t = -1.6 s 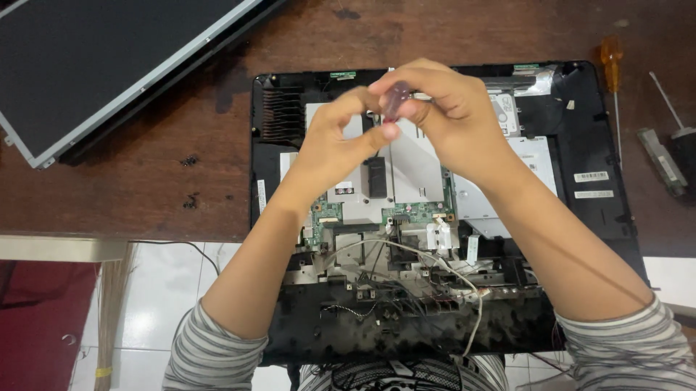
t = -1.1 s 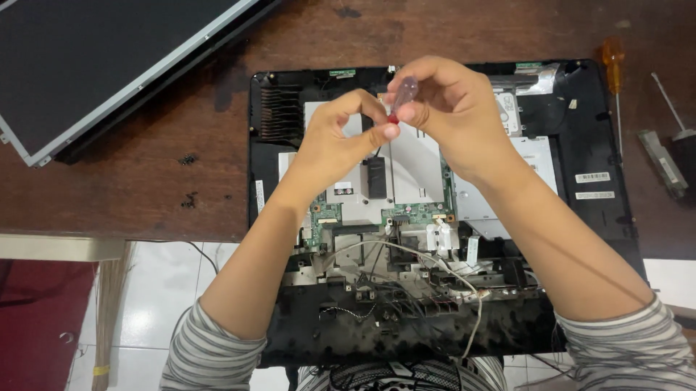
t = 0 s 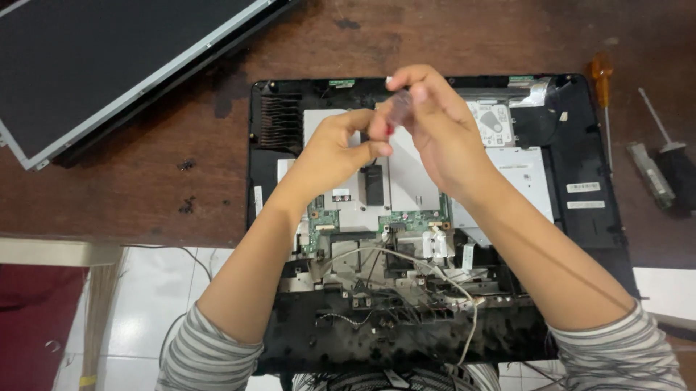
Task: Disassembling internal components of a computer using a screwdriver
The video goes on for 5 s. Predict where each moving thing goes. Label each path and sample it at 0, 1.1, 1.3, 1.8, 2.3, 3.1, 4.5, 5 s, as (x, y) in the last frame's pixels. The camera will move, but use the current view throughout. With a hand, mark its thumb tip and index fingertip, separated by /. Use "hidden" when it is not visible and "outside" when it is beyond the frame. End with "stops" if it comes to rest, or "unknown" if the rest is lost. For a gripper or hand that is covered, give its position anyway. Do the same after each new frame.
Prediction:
screwdriver with clear purple handle and red collar: (390, 128) (404, 140) (399, 124) (389, 126) (389, 124) (386, 124) (388, 123) (392, 114)
left hand: (389, 148)/(384, 143) (395, 161)/(387, 151) (390, 153)/(381, 151) (392, 156)/(378, 150) (390, 155)/(404, 97) (390, 157)/(384, 158) (392, 161)/(373, 153) (393, 158)/(373, 153)
right hand: (419, 92)/(393, 91) (387, 106)/(386, 129) (430, 90)/(406, 93) (408, 101)/(385, 98) (404, 106)/(389, 99) (387, 123)/(389, 101) (400, 111)/(384, 109) (393, 104)/(389, 97)

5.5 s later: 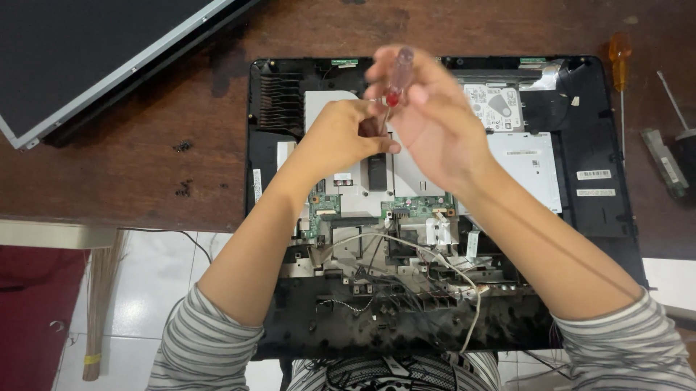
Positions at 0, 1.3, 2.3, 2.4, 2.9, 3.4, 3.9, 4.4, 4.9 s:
screwdriver with clear purple handle and red collar: (393, 98) (393, 165) (377, 165) (373, 166) (386, 153) (392, 153) (382, 169) stops
left hand: (398, 148)/(393, 136) (391, 146)/(392, 139) (381, 135)/(373, 139) (381, 135)/(372, 134) (367, 139)/(375, 136) (367, 138)/(370, 138) (385, 148)/(387, 149) (388, 151)/(393, 141) (382, 150)/(390, 142)
right hand: (407, 94)/(381, 60) (415, 122)/(430, 168) (390, 125)/(373, 148) (389, 124)/(361, 158) (405, 87)/(402, 139) (406, 90)/(390, 120) (410, 119)/(388, 167) (417, 137)/(390, 131) (407, 131)/(377, 177)

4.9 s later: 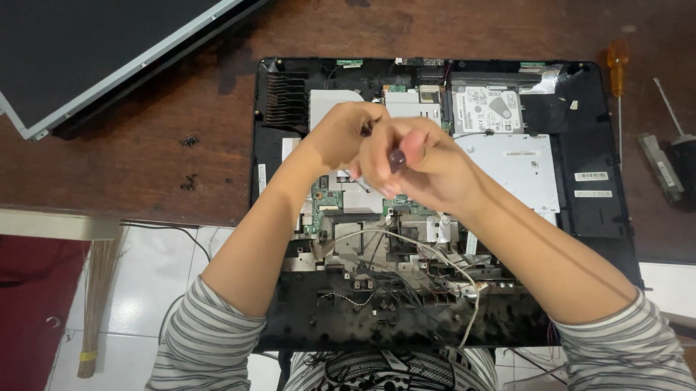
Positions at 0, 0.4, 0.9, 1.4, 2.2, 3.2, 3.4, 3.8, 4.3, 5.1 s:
screwdriver with clear purple handle and red collar: (388, 168) (395, 155) (397, 166) (394, 160) (391, 141) (387, 144) (387, 144) (366, 159) (383, 159) (384, 154)
left hand: (385, 152)/(393, 144) (385, 151)/(391, 143) (390, 144)/(392, 137) (381, 157)/(396, 140) (385, 148)/(392, 141) (385, 145)/(385, 141) (386, 152)/(386, 134) (379, 139)/(378, 146) (386, 145)/(384, 142) (383, 147)/(390, 135)
right hand: (412, 133)/(381, 177) (431, 120)/(385, 141) (405, 116)/(394, 181) (442, 130)/(389, 155) (419, 96)/(372, 125) (412, 122)/(382, 152) (416, 99)/(373, 145) (382, 135)/(341, 162) (411, 123)/(348, 152) (393, 119)/(358, 143)

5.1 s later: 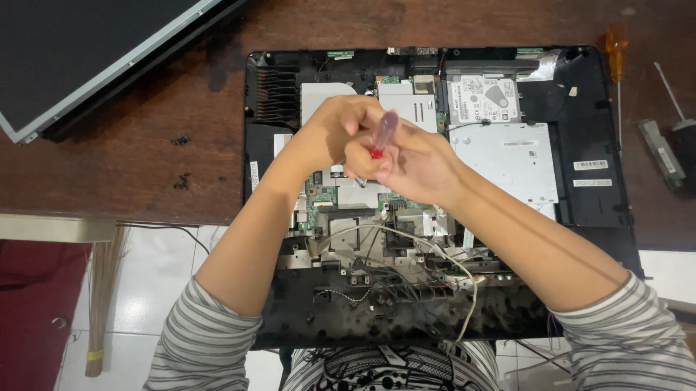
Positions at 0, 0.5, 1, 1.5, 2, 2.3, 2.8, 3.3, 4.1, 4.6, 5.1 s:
screwdriver with clear purple handle and red collar: (377, 151) (384, 192) (355, 253) (387, 139) (381, 150) (383, 148) (389, 138) (378, 157) (381, 154) (386, 138) (378, 150)
left hand: (379, 143)/(386, 130) (380, 137)/(390, 135) (389, 138)/(385, 136) (388, 137)/(382, 136) (378, 130)/(379, 142) (387, 132)/(373, 140) (388, 139)/(381, 139) (372, 137)/(368, 142) (377, 147)/(377, 141) (376, 132)/(380, 133) (356, 134)/(370, 135)
right hand: (385, 115)/(351, 140) (404, 93)/(345, 148) (351, 237)/(339, 251) (387, 91)/(385, 109) (374, 126)/(390, 130) (379, 119)/(396, 129) (389, 101)/(400, 106) (376, 142)/(371, 157) (406, 141)/(376, 152) (395, 104)/(378, 117) (379, 148)/(345, 105)

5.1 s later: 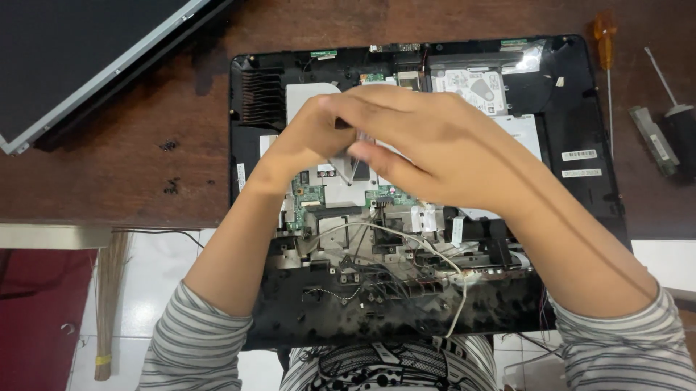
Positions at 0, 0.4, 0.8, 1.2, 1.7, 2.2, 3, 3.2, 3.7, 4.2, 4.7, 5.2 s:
screwdriver with clear purple handle and red collar: (361, 148) (371, 149) (383, 142) (355, 149) (357, 153) (361, 154) (380, 150) (356, 174) (342, 171) (354, 159) (367, 148) (373, 152)
left hand: (346, 133)/(360, 134) (374, 130)/(368, 135) (373, 130)/(364, 134) (357, 135)/(371, 137) (351, 133)/(361, 137) (363, 136)/(363, 139) (377, 134)/(372, 134) (357, 130)/(360, 135) (364, 126)/(372, 137) (355, 136)/(367, 136) (369, 129)/(364, 139) (366, 129)/(370, 132)
right hand: (361, 146)/(327, 105) (397, 140)/(348, 132) (372, 100)/(380, 85) (354, 147)/(345, 107) (345, 154)/(325, 128) (405, 133)/(357, 147) (357, 99)/(387, 101) (363, 124)/(353, 122) (380, 168)/(325, 181) (309, 177)/(365, 163) (411, 126)/(359, 139) (395, 127)/(358, 109)

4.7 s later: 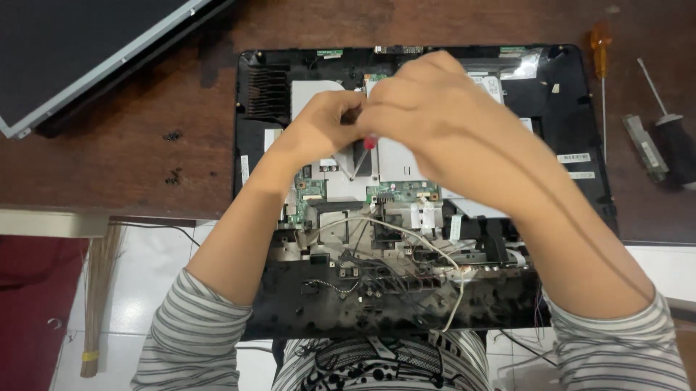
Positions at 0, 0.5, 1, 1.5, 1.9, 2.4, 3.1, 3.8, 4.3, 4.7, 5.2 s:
screwdriver with clear purple handle and red collar: (371, 141) (376, 147) (384, 143) (392, 140) (388, 140) (394, 143) (380, 146) (395, 153) (406, 146) (390, 158) (403, 150)
left hand: (371, 128)/(366, 137) (368, 128)/(371, 131) (361, 135)/(371, 136) (384, 133)/(377, 133) (390, 130)/(373, 134) (380, 129)/(374, 131) (402, 171)/(408, 173) (411, 146)/(412, 151) (420, 165)/(408, 139) (400, 153)/(396, 148) (416, 161)/(395, 149)
right hand: (413, 122)/(364, 132) (398, 123)/(363, 105) (363, 170)/(347, 177) (423, 122)/(406, 128) (415, 119)/(393, 128) (420, 129)/(402, 133) (456, 156)/(422, 167) (455, 137)/(417, 153) (436, 139)/(414, 135) (440, 132)/(389, 155) (448, 143)/(413, 137)

